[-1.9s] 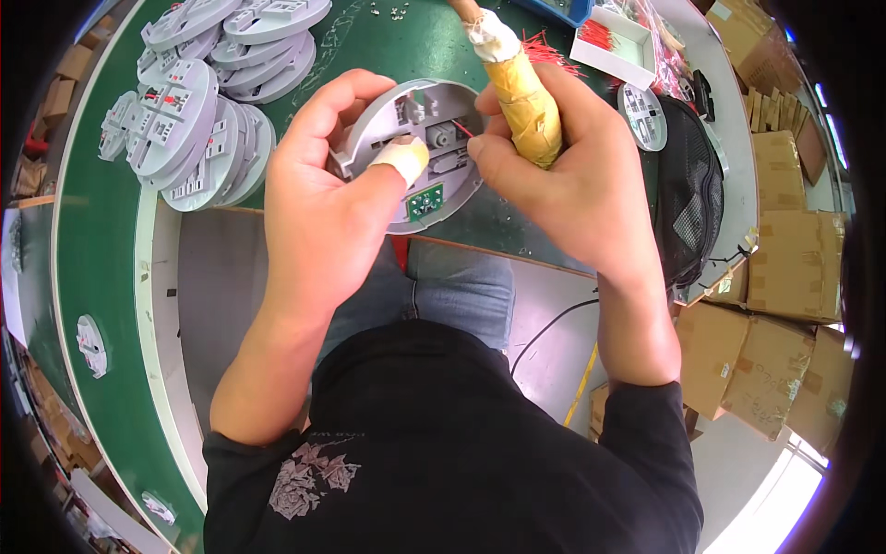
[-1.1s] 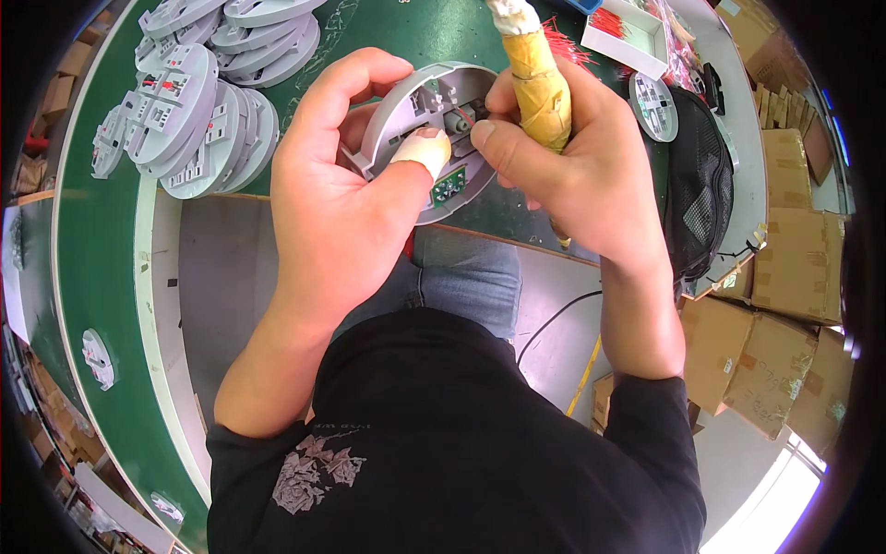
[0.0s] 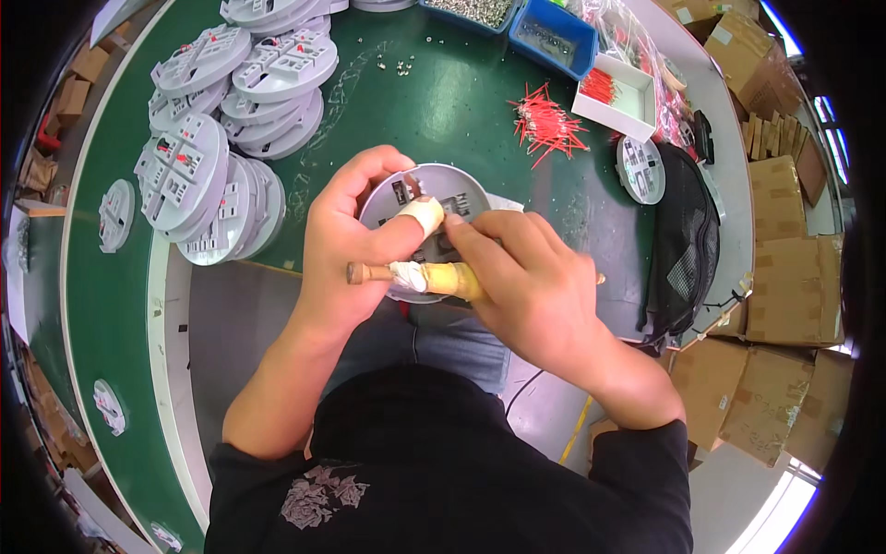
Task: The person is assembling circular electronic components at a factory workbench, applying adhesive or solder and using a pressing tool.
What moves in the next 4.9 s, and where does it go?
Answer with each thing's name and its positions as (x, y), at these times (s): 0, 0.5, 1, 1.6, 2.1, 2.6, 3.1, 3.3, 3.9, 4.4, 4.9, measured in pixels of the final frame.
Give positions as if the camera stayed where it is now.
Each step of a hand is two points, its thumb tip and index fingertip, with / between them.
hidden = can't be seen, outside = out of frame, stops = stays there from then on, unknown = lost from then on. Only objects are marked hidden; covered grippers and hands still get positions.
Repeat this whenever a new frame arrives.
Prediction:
yellow tape-wrapped pressing tool: (460, 280) (559, 27) (566, 71) (616, 163) (602, 171) (559, 123) (514, 119) (603, 141) (535, 220) (513, 238) (522, 217)
round gray plastic housing: (426, 229) (442, 193) (436, 193) (436, 193) (441, 196) (446, 199) (449, 197) (442, 180) (412, 217) (406, 225) (415, 220)
short red wire: hidden hidden hidden hidden hidden hidden hidden hidden (431, 197) (415, 225) hidden
left hand: (423, 212)/(413, 171) (460, 258)/(468, 246) (400, 110)/(406, 95) (420, 166)/(425, 139) (460, 247)/(449, 150) (460, 243)/(450, 160) (470, 243)/(457, 157) (469, 223)/(434, 129) (374, 255)/(374, 129) (362, 270)/(360, 140) (409, 306)/(386, 169)
right hand: (468, 265)/(466, 232) outside (616, 35)/(633, 36) (708, 130)/(727, 144) (660, 122)/(626, 108) (547, 47)/(516, 66) (454, 94)/(455, 92) (603, 34)/(576, 44) (437, 218)/(440, 195) (445, 247)/(435, 228) (434, 239)/(433, 220)

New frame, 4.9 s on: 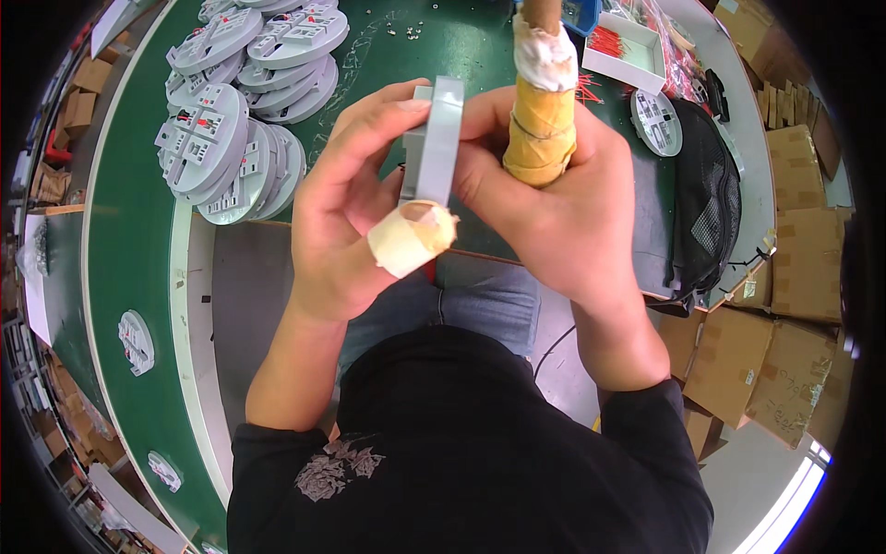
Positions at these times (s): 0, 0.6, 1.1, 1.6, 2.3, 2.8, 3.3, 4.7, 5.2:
yellow tape-wrapped pressing tool: (540, 136) (545, 191) (584, 124) (586, 104) (565, 105) (611, 104) (596, 157) (582, 125) (507, 186)
round gray plastic housing: (436, 155) (439, 188) (146, 292) (111, 283) (112, 372) stops
round gray plastic housing: (136, 342) (136, 342) (136, 342) (136, 342) (125, 383) (298, 180) (456, 159) (483, 150) (431, 135)
short red wire: hidden hidden hidden hidden hidden (542, 97) (503, 148) (507, 160) (461, 118)
left hand: (432, 220)/(404, 93) (413, 218)/(410, 113) (102, 326)/(99, 292) (115, 310)/(100, 295) (90, 385)/(90, 365) (237, 223)/(265, 132) (474, 185)/(452, 81) (472, 175)/(495, 108) (429, 127)/(428, 86)
right hand: (455, 160)/(453, 142) (448, 192)/(454, 170) (537, 137)/(550, 127) (577, 111)/(579, 95) (566, 111)/(573, 101) (562, 118)/(556, 108) (529, 167)/(532, 141) (534, 150)/(536, 127) (522, 173)/(502, 126)

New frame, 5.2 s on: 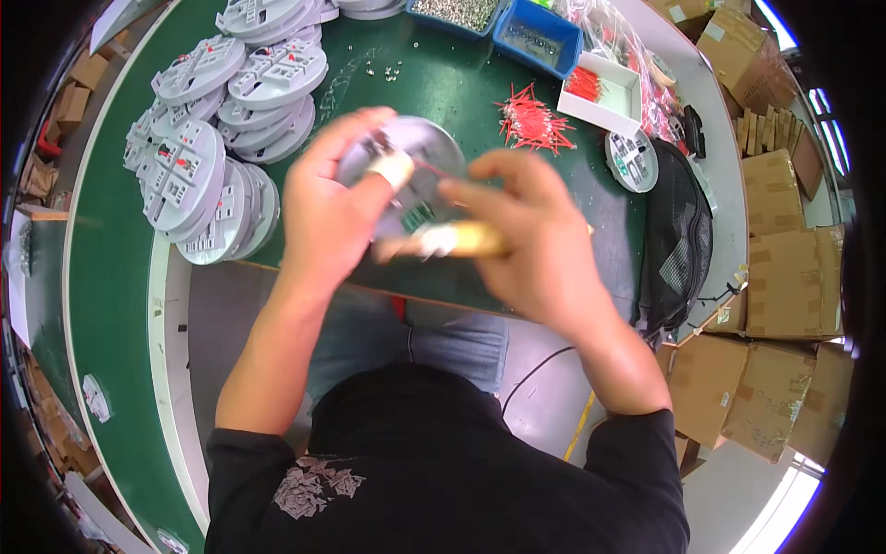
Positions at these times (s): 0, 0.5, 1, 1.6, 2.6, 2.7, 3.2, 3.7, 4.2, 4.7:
yellow tape-wrapped pressing tool: (473, 240) (513, 13) (550, 72) (605, 144) (496, 83) (500, 82) (498, 165) (487, 209) (508, 187) (466, 284)
round gray plastic housing: (404, 180) (426, 186) (425, 185) (425, 185) (440, 187) (439, 187) (408, 204) (399, 211) (401, 206) (403, 228)
short red wire: (432, 170) hidden hidden hidden hidden hidden (420, 153) hidden hidden hidden
left hand: (402, 177)/(403, 134) (447, 252)/(453, 237) (380, 118)/(395, 104) (425, 181)/(405, 124) (456, 232)/(446, 142) (456, 230)/(447, 136) (392, 243)/(376, 125) (352, 235)/(354, 127) (394, 254)/(374, 131) (341, 233)/(373, 148)
right hand: (490, 225)/(471, 181) outside (643, 20)/(621, 2) (724, 111)/(702, 77) (405, 87)/(412, 86) (433, 60)/(440, 64) (426, 178)/(425, 169) (431, 227)/(430, 211) (424, 205)/(433, 178) (409, 245)/(408, 216)

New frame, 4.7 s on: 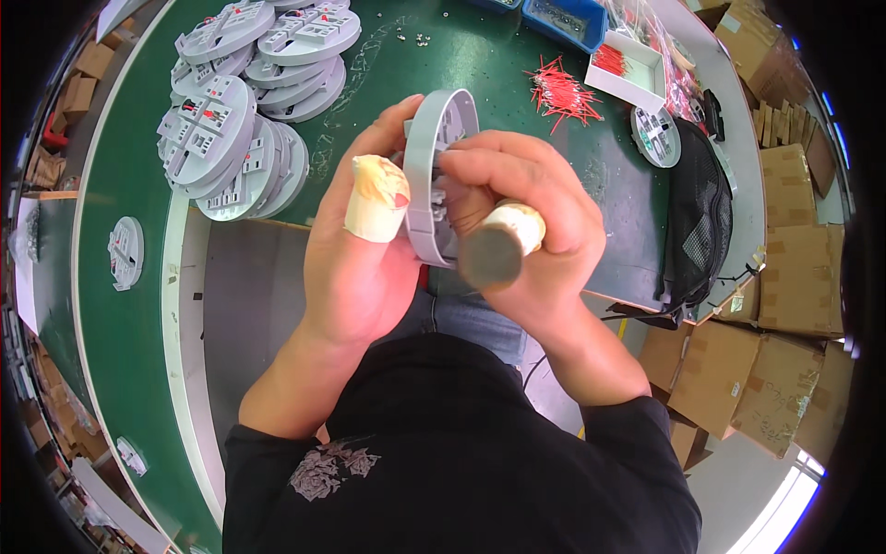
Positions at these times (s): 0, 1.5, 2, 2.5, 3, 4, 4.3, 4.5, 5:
yellow tape-wrapped pressing tool: (512, 230) (514, 247) (584, 139) (609, 123) (578, 114) (588, 140) (579, 137) (577, 133) (566, 113)
round gray plastic housing: (443, 177) (414, 277) (227, 265) (89, 303) (110, 357) stops
round gray plastic housing: (125, 252) (125, 252) (125, 252) (125, 252) (94, 322) (456, 158) (457, 158) (459, 159) (491, 168)
left hand: (389, 169)/(416, 96) (374, 279)/(413, 228) (190, 275)/(175, 241) (84, 299)/(74, 287) (80, 360)/(68, 328) (463, 163)/(462, 96) (468, 168)/(470, 93) (459, 167)/(465, 93) (476, 182)/(505, 126)
right hand: (451, 191)/(457, 156) (442, 291)/(457, 256) (547, 150)/(549, 141) (586, 131)/(597, 134) (568, 128)/(585, 131) (527, 164)/(541, 153) (512, 165)/(540, 152) (508, 166)/(537, 149) (519, 131)/(545, 120)

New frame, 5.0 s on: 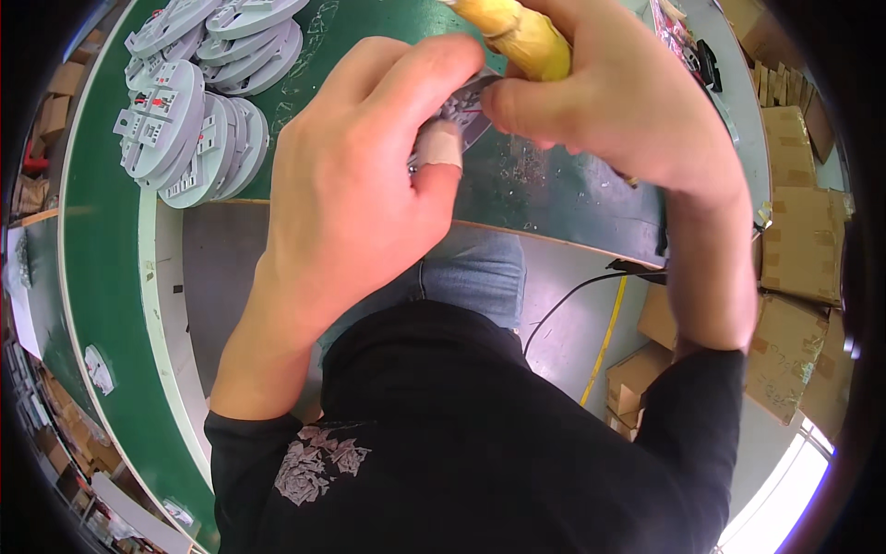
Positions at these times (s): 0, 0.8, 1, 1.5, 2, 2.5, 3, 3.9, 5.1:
yellow tape-wrapped pressing tool: (533, 42) outside outside outside (609, 15) (581, 0) outside (520, 66) (516, 73)
round gray plastic housing: (460, 118) (409, 40) (420, 101) (422, 100) (422, 100) (430, 96) (437, 107) (414, 106) (366, 105)
left hand: (436, 130)/(461, 62) (399, 77)/(384, 25) (445, 159)/(460, 137) (362, 13)/(369, 5) (403, 54)/(411, 35) (454, 149)/(438, 55) (457, 154)/(440, 61) (411, 160)/(352, 20) (378, 167)/(338, 31)
right hand: (477, 65)/(509, 53) outside outside unknown

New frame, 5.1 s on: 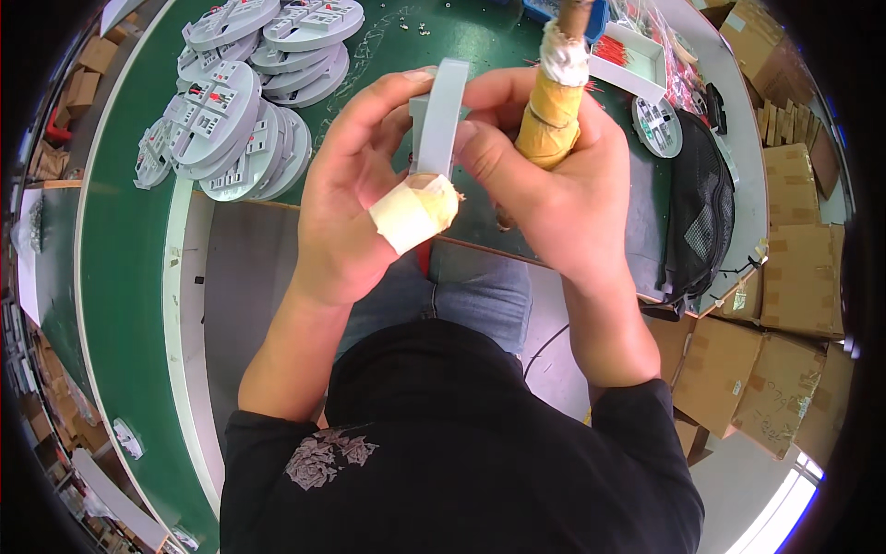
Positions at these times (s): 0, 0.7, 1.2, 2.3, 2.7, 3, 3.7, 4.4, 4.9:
yellow tape-wrapped pressing tool: (550, 122) (517, 191) (572, 104) (593, 130) (587, 139) (581, 137) (589, 110) outside outside
round gray plastic housing: (440, 136) (418, 199) (100, 273) (101, 329) stops
round gray plastic housing: (152, 152) (152, 152) (152, 152) (247, 160) (466, 151) (458, 154) (506, 119) (468, 125) (457, 121)
short red wire: hidden hidden hidden (515, 115) (493, 128) (486, 127) hidden hidden hidden
left hand: (434, 188)/(406, 64) (363, 210)/(400, 135) (88, 280)/(80, 261) (215, 180)/(172, 114) (451, 150)/(450, 66) (447, 154)/(451, 72) (470, 139)/(488, 93) (488, 184)/(508, 156) (410, 76)/(411, 57)
right hand: (459, 131)/(459, 105) (440, 200)/(435, 160) (564, 124)/(568, 106) (531, 141)/(529, 123) (509, 148)/(521, 128) (503, 146)/(518, 127) (522, 133)/(533, 115) outside outside

